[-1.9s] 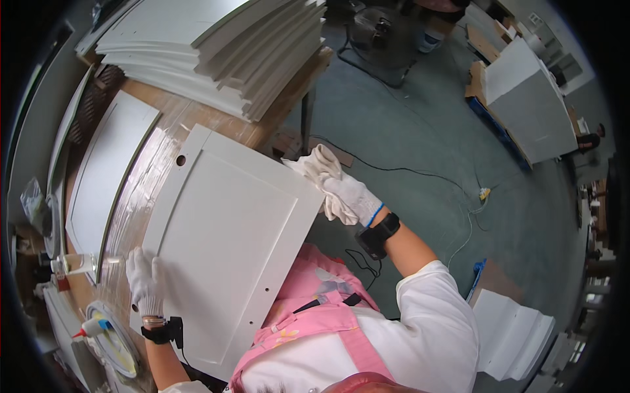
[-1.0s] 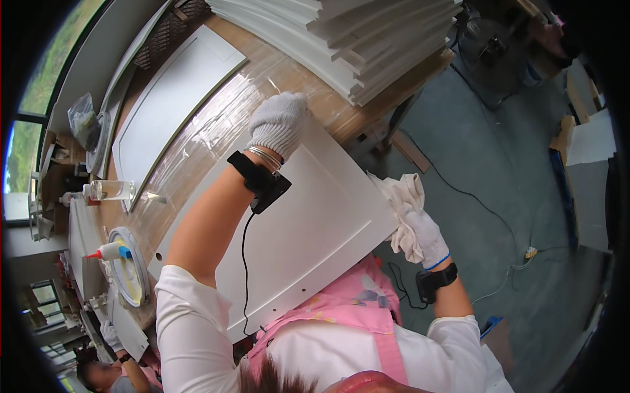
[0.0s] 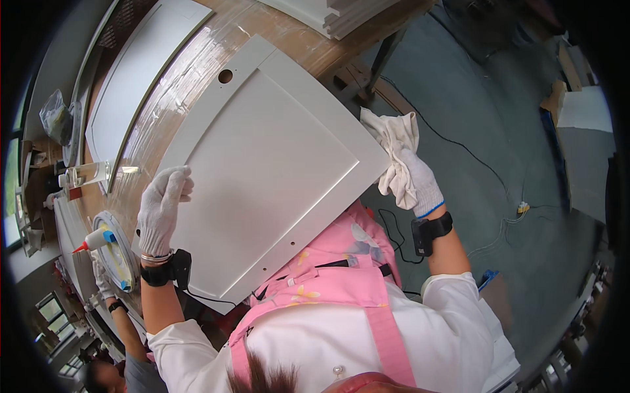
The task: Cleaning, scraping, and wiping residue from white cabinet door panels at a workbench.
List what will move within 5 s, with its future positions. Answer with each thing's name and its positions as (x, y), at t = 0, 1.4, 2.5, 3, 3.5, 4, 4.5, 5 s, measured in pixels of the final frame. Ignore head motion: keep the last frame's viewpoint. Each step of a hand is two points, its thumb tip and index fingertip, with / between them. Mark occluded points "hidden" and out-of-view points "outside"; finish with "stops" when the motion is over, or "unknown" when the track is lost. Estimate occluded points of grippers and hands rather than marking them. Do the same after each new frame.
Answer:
white cabinet door panel: (268, 172) (215, 185) (190, 215) (205, 206) (197, 169) (208, 157) (209, 154) (218, 142)
off-white wiping cloth: (394, 147) (401, 108) (154, 76) stops
metal scraper blade: (129, 169) (129, 169) hidden hidden (294, 65) (329, 100) (347, 88) (409, 60)
left hand: (176, 173)/(187, 172) (175, 284)/(181, 274) (203, 287)/(211, 268) (198, 289)/(222, 279) (192, 270)/(200, 256) (188, 271)/(196, 259) stops
right hand: (400, 144)/(382, 148) (399, 112)/(384, 115) (144, 161)/(147, 155) (139, 157)/(141, 152) (294, 80)/(303, 77) (342, 115)/(334, 95) (351, 109)/(344, 93) (404, 68)/(406, 60)

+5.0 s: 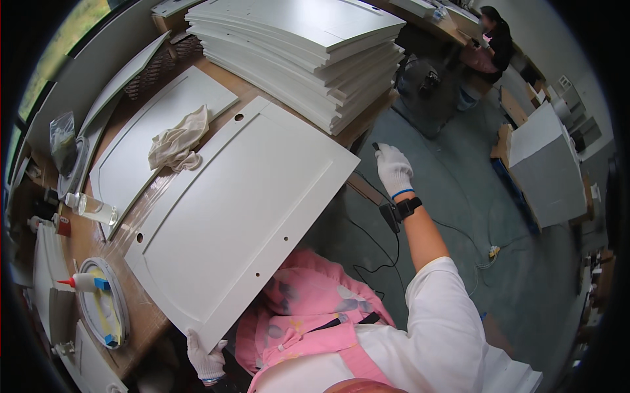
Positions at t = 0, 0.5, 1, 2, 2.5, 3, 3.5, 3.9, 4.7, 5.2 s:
white cabinet door panel: (236, 211) (230, 219) (216, 247) (190, 269) (186, 271) (182, 258) (181, 271) (192, 250) (202, 248) (217, 242)
off-white wiping cloth: (178, 143) (178, 143) (178, 143) (178, 143) (178, 143) (183, 132) (181, 178) (190, 298) (222, 305) (357, 163)
metal scraper blade: (376, 147) (301, 192) (312, 184) (230, 293) (187, 228) (162, 185) stops
left hand: (185, 333)/(191, 325) (184, 330)/(191, 321) (185, 346)/(197, 328) (196, 357)/(211, 334) (200, 346)/(210, 329) (200, 336)/(210, 319) (196, 336)/(207, 318) (188, 336)/(202, 313) (191, 331)/(196, 316) (189, 335)/(195, 323)
right hand: (372, 154)/(373, 148) (310, 214)/(302, 194) (308, 214)/(302, 193) (234, 325)/(211, 320) (178, 262)/(170, 255) (150, 171)/(141, 155) (156, 169)/(151, 168) (202, 323)/(172, 309) (221, 333)/(204, 327) (353, 163)/(349, 149)

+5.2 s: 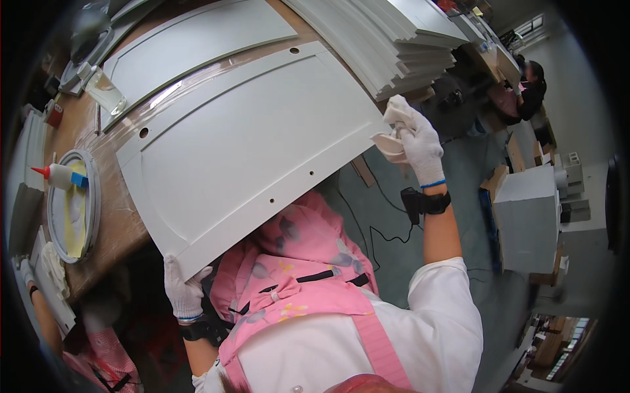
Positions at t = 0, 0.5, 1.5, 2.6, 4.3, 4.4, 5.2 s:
white cabinet door panel: (248, 152) (252, 150) (236, 162) (189, 198) (190, 204) stops
off-white wiping cloth: (394, 133) (319, 126) (317, 82) (216, 70) stops
blue applicator block: (80, 181) (80, 181) (80, 181) (78, 181) (74, 198) stops
left hand: (167, 258)/(175, 245) (166, 257)/(175, 245) (163, 274)/(171, 264) (173, 268)/(184, 258) (172, 266)/(190, 254) stops
right hand: (397, 129)/(397, 117) (303, 142)/(302, 118) (312, 90)/(320, 70) (83, 184)/(89, 165) (76, 192)/(64, 192) stops

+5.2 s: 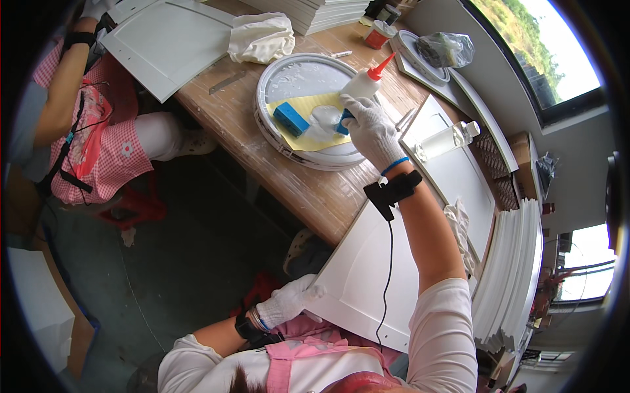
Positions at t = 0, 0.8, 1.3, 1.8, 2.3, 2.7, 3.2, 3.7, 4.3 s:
white cabinet door panel: (379, 278) (380, 278) (378, 276) (385, 273) (397, 289) (390, 279) (379, 268) stops
blue applicator block: (345, 122) (345, 121) (345, 121) (381, 142) (460, 307) (437, 381) (430, 369) stops
left hand: (322, 286)/(329, 286) (322, 287)/(329, 291) (323, 286)/(328, 288) (325, 287)/(327, 287) (312, 277)/(312, 272) (301, 262)/(291, 254) (293, 249)/(278, 255) stops

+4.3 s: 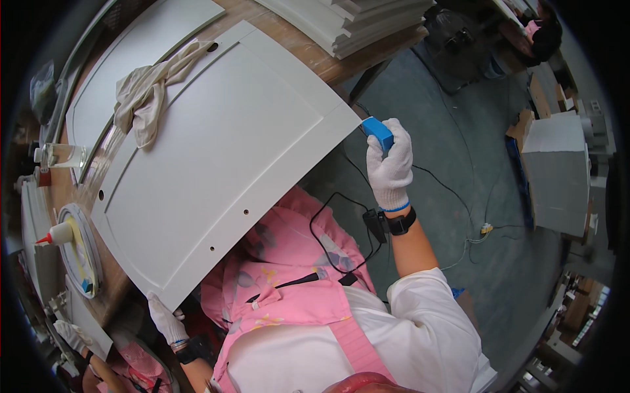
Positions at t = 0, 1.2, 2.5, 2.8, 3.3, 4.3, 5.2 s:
white cabinet door panel: (215, 162) (215, 156) (212, 161) (211, 162) (210, 165) (192, 184) (189, 185)
blue applicator block: (378, 134) (342, 166) (293, 203) (294, 203) (279, 216) (263, 228) (246, 244)
right hand: (367, 141)/(388, 124) (333, 176)/(352, 155) (296, 215)/(290, 194) (300, 210)/(297, 192) (288, 222)/(280, 206) (276, 234)/(252, 227) (261, 245)/(231, 247)

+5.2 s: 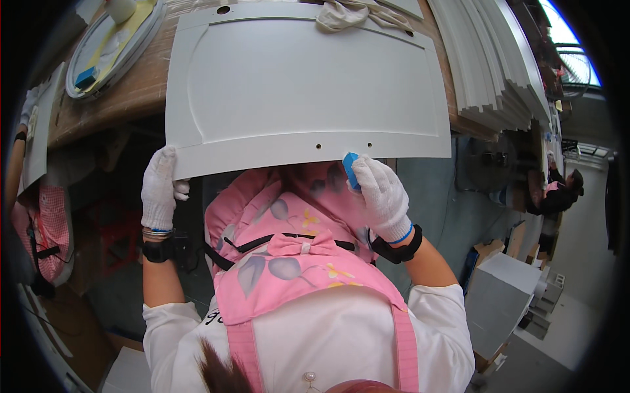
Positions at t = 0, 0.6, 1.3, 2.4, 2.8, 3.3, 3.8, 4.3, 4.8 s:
white cabinet door panel: (315, 86) (320, 93) (315, 81) (345, 78) (362, 81) (340, 76) (331, 76) (319, 77) (326, 77)
blue applicator block: (351, 169) (292, 157) (387, 150) (456, 180) (471, 173) (445, 176) (430, 169) (420, 163) (426, 165)
left hand: (167, 147)/(178, 152) (164, 146)/(177, 151) (188, 155)/(188, 141) (298, 96)/(304, 90) (335, 92)/(341, 87) (288, 93)/(295, 85) (272, 96)/(279, 87) (250, 102)/(257, 91) (267, 92)/(275, 82)
right hand: (351, 180)/(350, 160) (299, 194)/(294, 164) (403, 150)/(395, 130) (467, 185)/(467, 168) (477, 180)/(478, 164) (450, 181)/(454, 163) (437, 173)/(439, 157) (423, 167)/(430, 151) (431, 170)/(436, 153)

